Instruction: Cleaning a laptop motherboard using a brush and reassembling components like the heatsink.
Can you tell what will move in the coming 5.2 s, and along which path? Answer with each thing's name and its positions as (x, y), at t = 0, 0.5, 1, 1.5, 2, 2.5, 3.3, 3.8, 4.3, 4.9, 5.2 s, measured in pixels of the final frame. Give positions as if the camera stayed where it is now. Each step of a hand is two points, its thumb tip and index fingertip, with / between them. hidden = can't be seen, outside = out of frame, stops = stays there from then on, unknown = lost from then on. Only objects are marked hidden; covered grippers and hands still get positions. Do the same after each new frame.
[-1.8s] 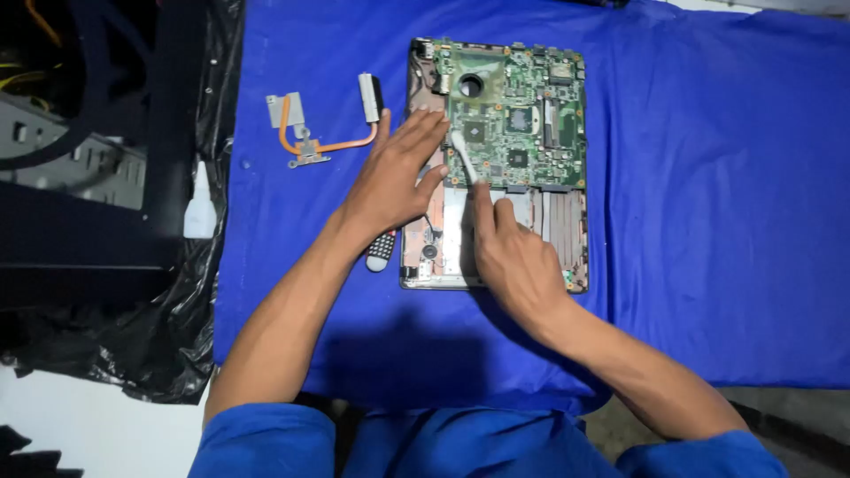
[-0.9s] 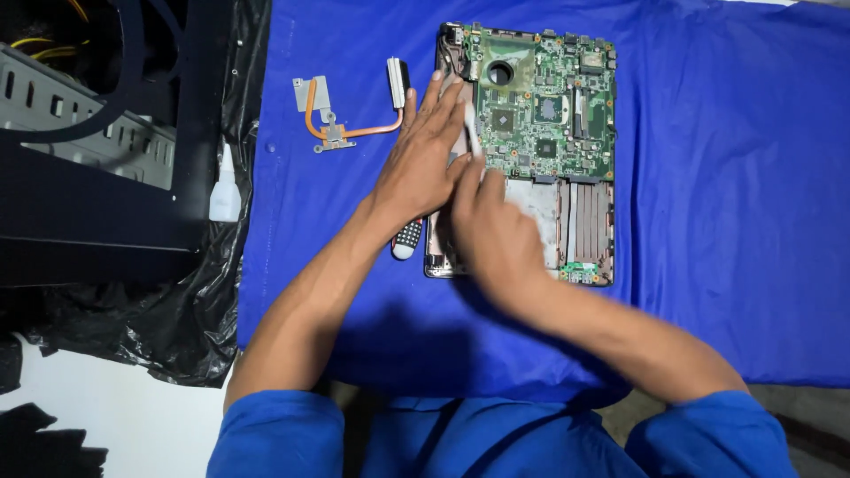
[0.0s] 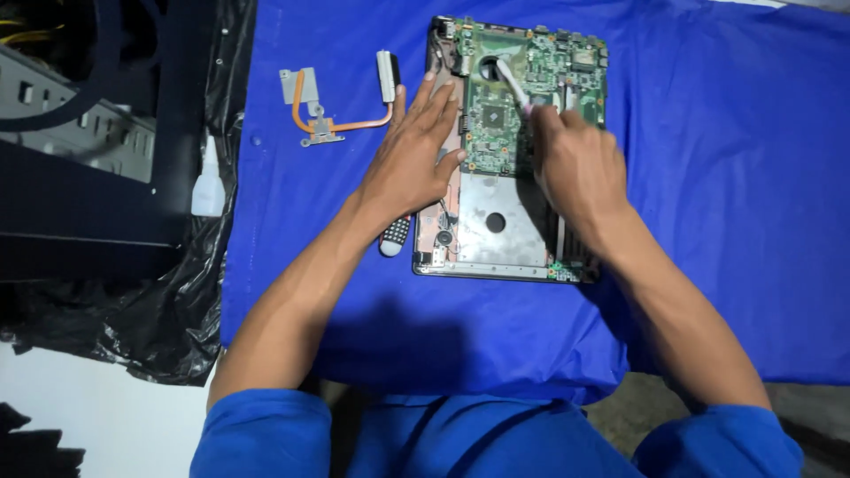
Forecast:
white and pink toothbrush: (522, 98) (600, 65) (635, 58) (647, 85) (612, 137) (618, 140) (606, 142) (600, 137) (609, 129) (599, 142) (614, 133)
right hand: (538, 121)/(540, 115) (625, 77)/(615, 59) (659, 63)/(647, 51) (672, 92)/(663, 83) (639, 105)/(654, 126) (651, 105)/(670, 125) (631, 104)/(649, 121) (626, 104)/(643, 125) (639, 92)/(656, 114) (620, 106)/(636, 118) (633, 100)/(651, 114)

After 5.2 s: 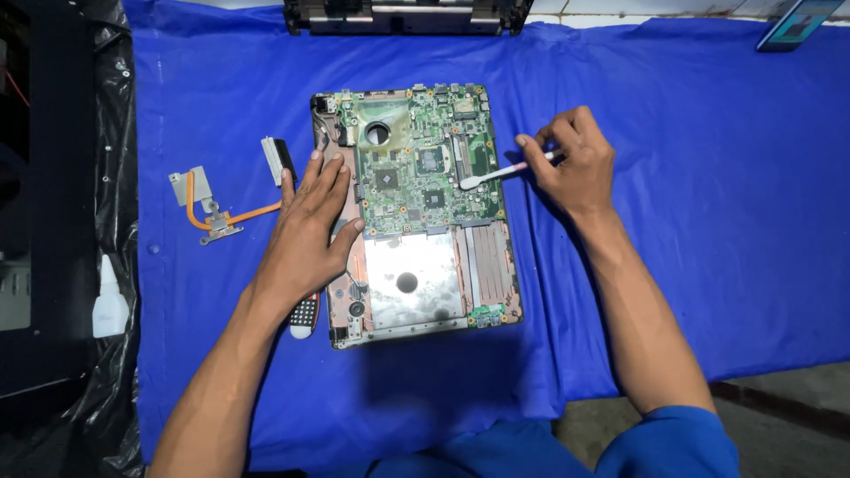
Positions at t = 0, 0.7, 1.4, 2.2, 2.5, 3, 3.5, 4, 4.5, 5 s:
white and pink toothbrush: (511, 169) (518, 179) (503, 200) (508, 199) (499, 179) (504, 140) (502, 128) (488, 131) (490, 134) (511, 131)
right hand: (521, 135)/(542, 145) (534, 141)/(554, 159) (517, 167)/(545, 176) (532, 161)/(554, 176) (522, 139)/(546, 157) (525, 117)/(554, 138) (524, 129)/(530, 125) (528, 145)/(506, 128) (520, 147)/(500, 139) (534, 145)/(522, 128)

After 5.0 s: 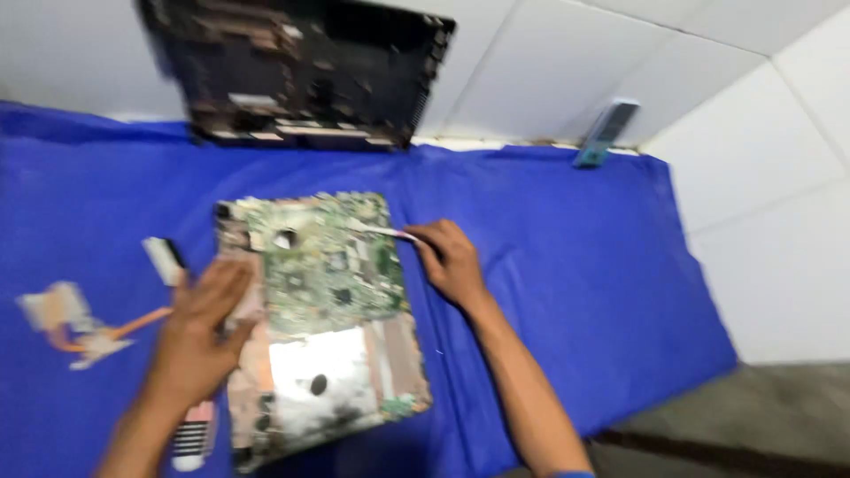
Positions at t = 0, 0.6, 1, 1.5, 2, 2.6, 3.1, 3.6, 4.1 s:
white and pink toothbrush: (394, 232) (401, 238) (386, 239) (398, 240) (379, 249) (378, 247) (385, 239) (378, 247) (376, 251)
left hand: (253, 324)/(252, 273) (271, 318)/(266, 275) (256, 328)/(250, 284) stops
right hand: (414, 242)/(402, 229) (423, 247)/(412, 239) (407, 243)/(397, 235) (414, 239)/(411, 236) (397, 253)/(391, 248) (397, 252)/(391, 247) (406, 244)/(400, 238) (400, 250)/(393, 245) (395, 255)/(390, 249)

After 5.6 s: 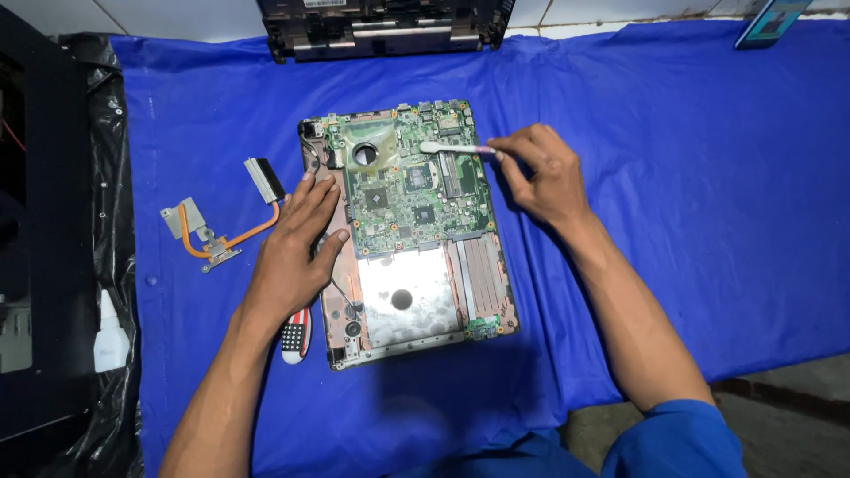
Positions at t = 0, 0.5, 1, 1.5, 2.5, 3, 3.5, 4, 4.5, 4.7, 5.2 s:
white and pink toothbrush: (473, 149) (474, 147) (486, 135) (481, 142) (482, 147) (486, 140) (492, 140) (479, 142) (484, 131) (466, 149) (467, 158)
right hand: (497, 154)/(490, 147) (500, 153)/(494, 146) (511, 142)/(501, 133) (516, 149)/(495, 141) (513, 158)/(501, 150) (521, 149)/(509, 144) (528, 148)/(512, 142) (523, 158)/(499, 147) (524, 141)/(502, 129) (504, 160)/(487, 150) (492, 161)/(493, 157)

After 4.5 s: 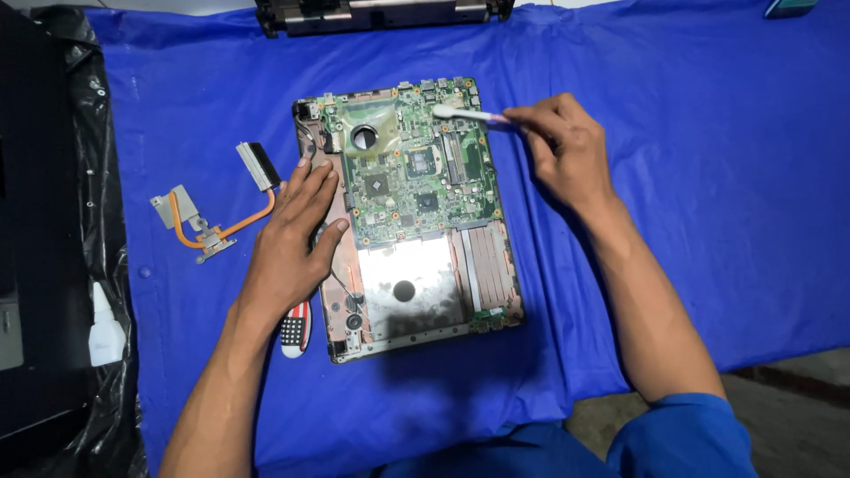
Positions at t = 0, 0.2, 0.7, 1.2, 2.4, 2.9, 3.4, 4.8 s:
white and pink toothbrush: (487, 117) (468, 135) (468, 145) (482, 138) (479, 157) (475, 177) (485, 175) (475, 188)
right hand: (529, 127)/(506, 115) (507, 147)/(490, 137) (495, 148)/(496, 144) (506, 133)/(523, 138) (505, 138)/(522, 151) (503, 147)/(523, 161) (506, 144)/(528, 158) (507, 154)/(528, 176)

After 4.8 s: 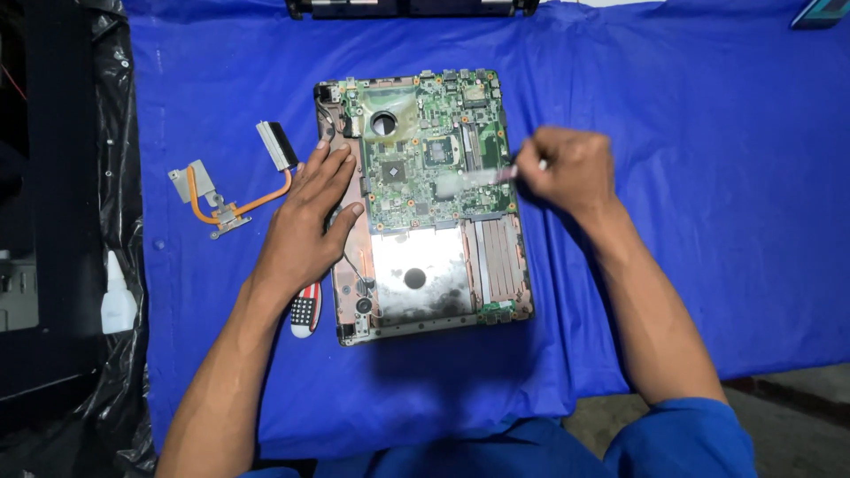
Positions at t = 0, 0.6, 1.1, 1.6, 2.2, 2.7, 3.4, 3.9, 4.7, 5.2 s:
white and pink toothbrush: (491, 177) (407, 178) (371, 222) (360, 226) (464, 181) (479, 205) (502, 177) (521, 158) (478, 159) (496, 117)
left hand: (362, 207)/(359, 158) (360, 204)/(353, 157) (362, 201)/(354, 157) (357, 198)/(351, 151) (360, 198)/(354, 150) (331, 168)/(349, 156) (336, 168)/(358, 165) (337, 174)/(361, 167) stops
right hand: (526, 143)/(547, 166) (434, 199)/(422, 178) (389, 275)/(368, 230) (381, 276)/(367, 237) (490, 178)/(477, 170) (511, 173)/(532, 193) (525, 143)/(548, 163) (552, 119)/(570, 143) (495, 150)/(515, 148) (522, 125)/(520, 127)

